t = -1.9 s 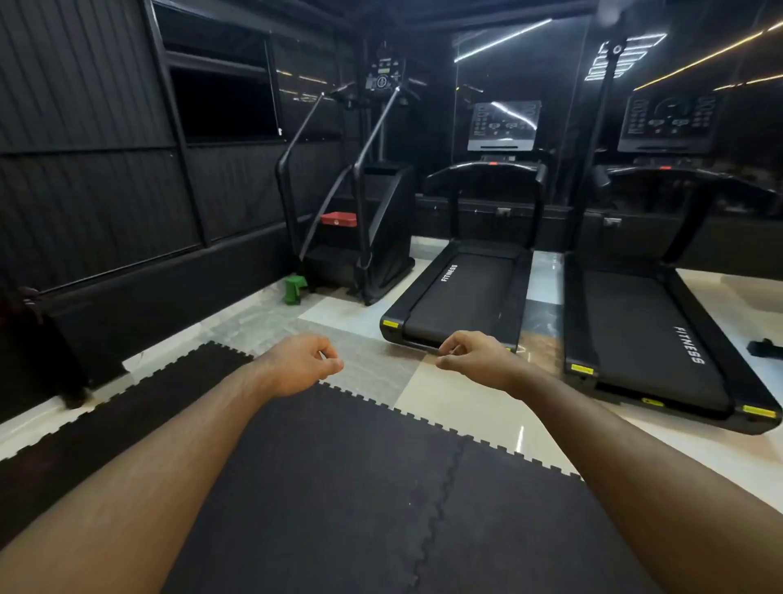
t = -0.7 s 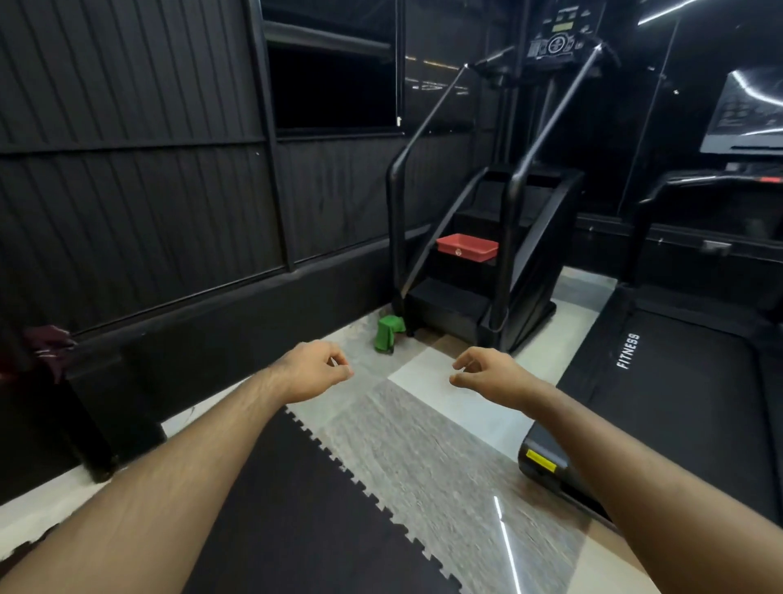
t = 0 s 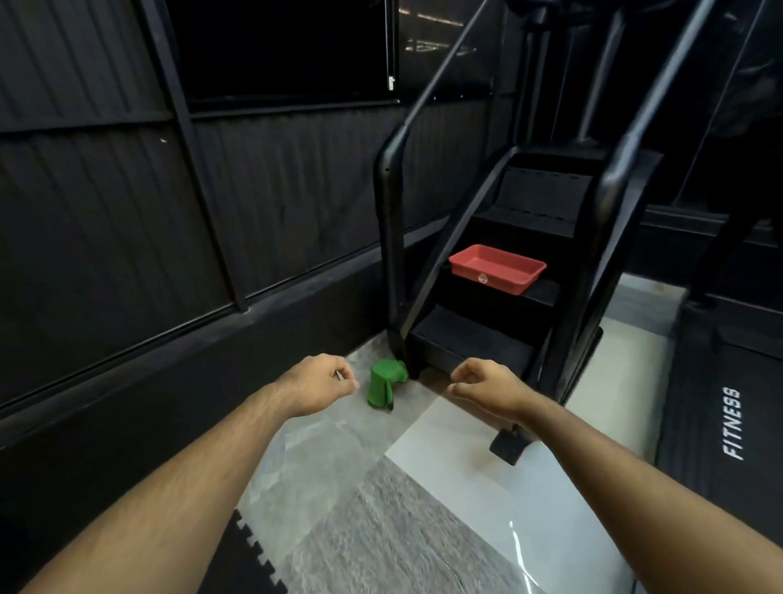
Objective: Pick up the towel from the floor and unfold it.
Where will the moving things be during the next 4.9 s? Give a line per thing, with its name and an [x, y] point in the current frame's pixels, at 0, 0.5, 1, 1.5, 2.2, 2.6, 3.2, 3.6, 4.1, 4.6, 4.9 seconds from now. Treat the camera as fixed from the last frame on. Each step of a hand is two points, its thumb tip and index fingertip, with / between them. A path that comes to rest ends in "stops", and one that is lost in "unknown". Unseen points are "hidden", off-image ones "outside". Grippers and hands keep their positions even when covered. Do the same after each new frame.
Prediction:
green and dark grey towel: [385, 381] [385, 381] [385, 381] [388, 381] [388, 356] [400, 315] [471, 312] [478, 437] outside outside hidden
left hand: [359, 381]/[357, 385] [369, 288]/[367, 290] [382, 311]/[382, 312] [389, 358]/[392, 357] [386, 337]/[397, 336] [392, 299]/[403, 303] [472, 289]/[470, 290] [546, 392]/[536, 393] outside unknown
right hand: [445, 386]/[448, 379] [409, 300]/[413, 300] [406, 324]/[409, 329] [406, 365]/[413, 373] [392, 333]/[391, 331] [412, 279]/[412, 276] [488, 281]/[488, 280] [526, 406]/[524, 416] outside unknown

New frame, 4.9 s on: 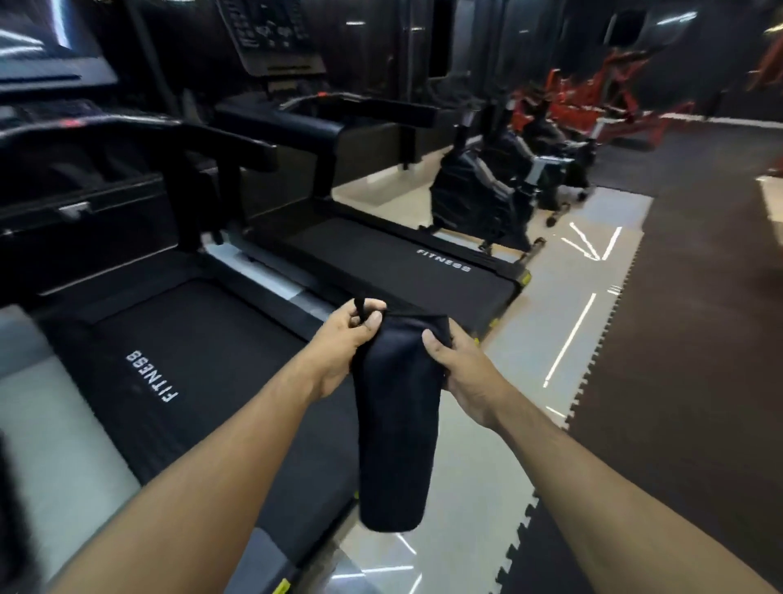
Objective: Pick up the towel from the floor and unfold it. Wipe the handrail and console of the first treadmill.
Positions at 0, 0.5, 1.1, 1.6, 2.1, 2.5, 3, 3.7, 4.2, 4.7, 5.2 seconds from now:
green and dark grey towel: [399, 416] [431, 287] [474, 208] [473, 165] [431, 118] [412, 91] [378, 75] [342, 79] [333, 85] [315, 83] [328, 115]
left hand: [381, 315]/[388, 312] [413, 255]/[416, 260] [458, 180]/[454, 172] [468, 155]/[449, 155] [426, 120]/[418, 115] [400, 88]/[391, 80] [367, 66]/[367, 70] [340, 77]/[321, 74] [335, 93]/[329, 86] [341, 107]/[335, 105] [343, 120]/[334, 123]
right hand: [422, 332]/[413, 319] [442, 223]/[436, 222] [481, 191]/[475, 194] [474, 146]/[470, 149] [437, 118]/[433, 111] [407, 83]/[402, 75] [370, 66]/[368, 67] [342, 81]/[328, 71] [331, 87]/[328, 82] [325, 97]/[321, 90] [343, 120]/[332, 126]

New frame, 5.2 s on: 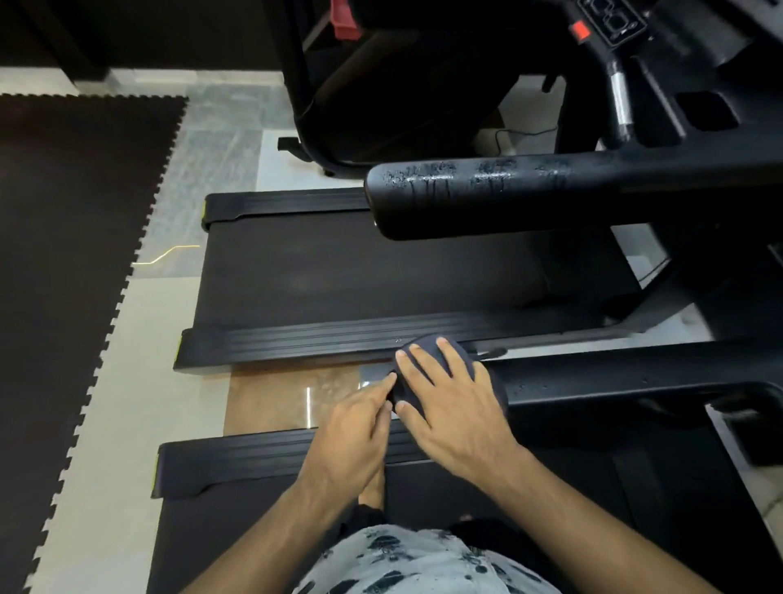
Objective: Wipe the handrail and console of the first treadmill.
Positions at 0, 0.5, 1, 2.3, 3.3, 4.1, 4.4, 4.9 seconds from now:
green and dark grey towel: [438, 365] [439, 365] [452, 363] [507, 365] [600, 376] [641, 371] [652, 366] [647, 364]
left hand: [388, 400]/[397, 366] [391, 387]/[397, 356] [412, 388]/[413, 361] [479, 381]/[470, 349] [534, 377]/[517, 348] [571, 369]/[554, 344] [583, 367]/[566, 342] [626, 367]/[599, 342]
right hand: [398, 407]/[401, 361] [438, 359]/[437, 338] [429, 387]/[425, 357] [514, 369]/[502, 350] [573, 345]/[558, 334] [620, 340]/[604, 331] [635, 341]/[617, 328] [654, 344]/[630, 331]

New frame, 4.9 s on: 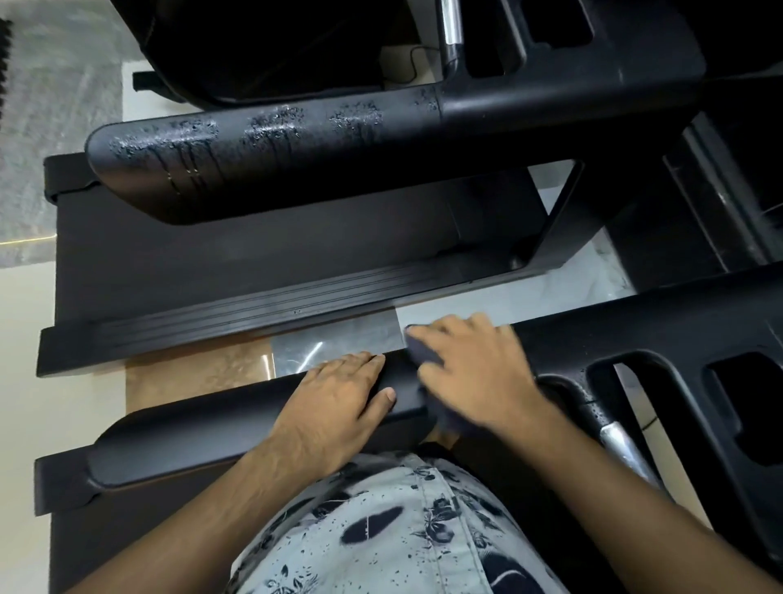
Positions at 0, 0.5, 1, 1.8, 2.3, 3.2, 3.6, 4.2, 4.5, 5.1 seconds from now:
green and dark grey towel: [434, 367] [465, 336] [538, 349] [587, 318] [579, 314] [633, 343] [713, 311] [711, 311] [712, 305] [750, 288]
left hand: [392, 384]/[385, 346] [428, 375]/[417, 339] [464, 365]/[450, 329] [529, 351]/[509, 316] [552, 347]/[531, 310] [601, 336]/[587, 298] [614, 336]/[602, 295] [641, 327]/[627, 287] [649, 324]/[638, 287] [683, 317]/[672, 280]
right hand: [435, 348]/[429, 324] [456, 349]/[448, 324] [505, 319]/[499, 304] [575, 307]/[562, 295] [584, 324]/[569, 293] [648, 295]/[635, 280] [686, 301]/[686, 275] [685, 276]/[679, 271] [709, 266]/[704, 264] [743, 278]/[744, 265]

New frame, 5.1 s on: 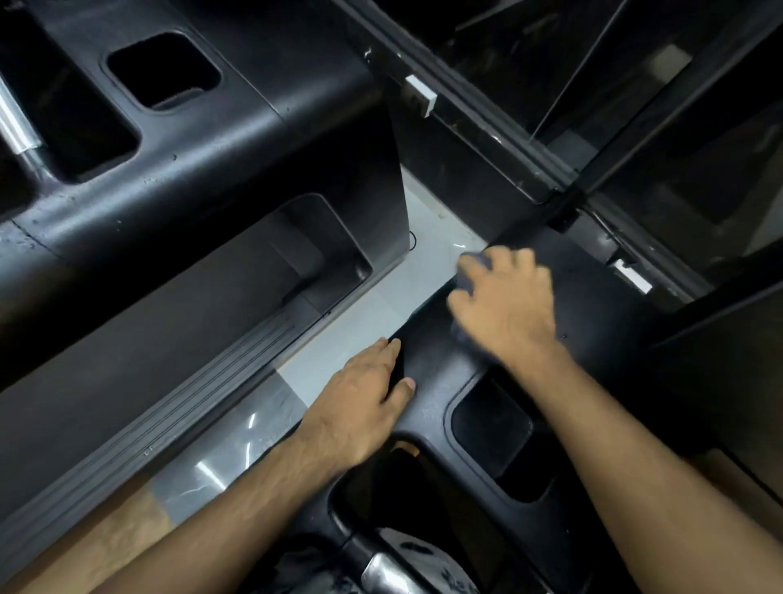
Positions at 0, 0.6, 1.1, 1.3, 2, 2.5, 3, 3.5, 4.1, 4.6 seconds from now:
green and dark grey towel: [472, 291] [504, 283] [534, 269] [505, 280] [560, 313] [585, 378] [585, 418] [545, 472] [452, 454] [490, 469]
left hand: [411, 371]/[397, 324] [441, 352]/[427, 304] [463, 336]/[449, 289] [467, 332]/[456, 286] [487, 343]/[483, 290] [484, 359]/[484, 303] [474, 381]/[475, 322] [457, 407]/[460, 344] [407, 442]/[413, 382] [404, 450]/[406, 387]
right hand: [458, 289]/[462, 265] [498, 288]/[505, 249] [515, 250]/[525, 226] [522, 242]/[527, 225] [563, 294]/[590, 258] [592, 366]/[610, 340] [595, 397]/[616, 375] [543, 461]/[614, 424] [448, 532]/[444, 431] [478, 497]/[487, 421]

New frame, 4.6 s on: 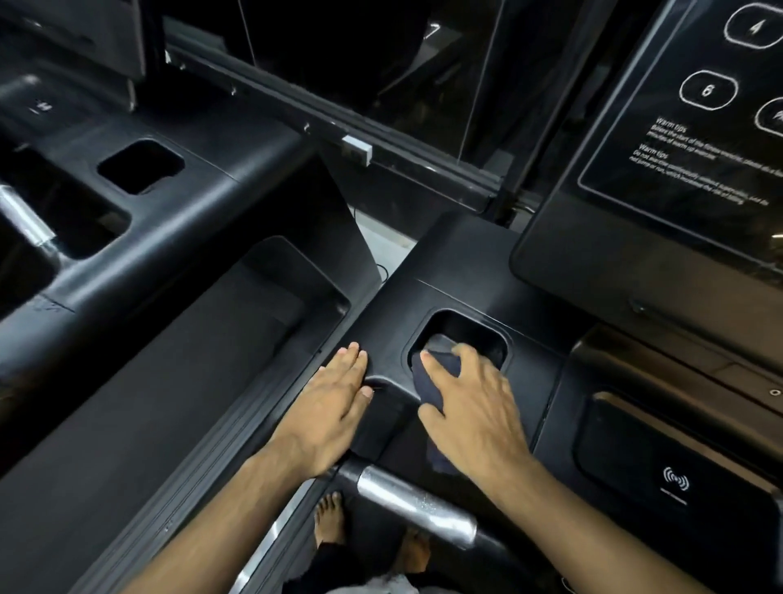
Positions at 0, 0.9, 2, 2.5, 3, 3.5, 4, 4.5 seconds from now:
green and dark grey towel: [440, 386] [445, 389] [494, 341] [451, 372] [453, 376] [474, 326] [497, 359] [461, 395]
left hand: [369, 383]/[363, 341] [376, 348]/[378, 318] [385, 358]/[383, 320] [382, 352]/[384, 316] [384, 354]/[384, 316] [387, 363]/[383, 323] [378, 365]/[381, 327] [350, 394]/[355, 353]
right hand: [434, 407]/[432, 353] [419, 383]/[427, 373] [472, 386]/[475, 375] [451, 345]/[445, 338] [430, 397]/[426, 384] [474, 361]/[463, 364] [480, 401]/[465, 374] [492, 454]/[436, 431]

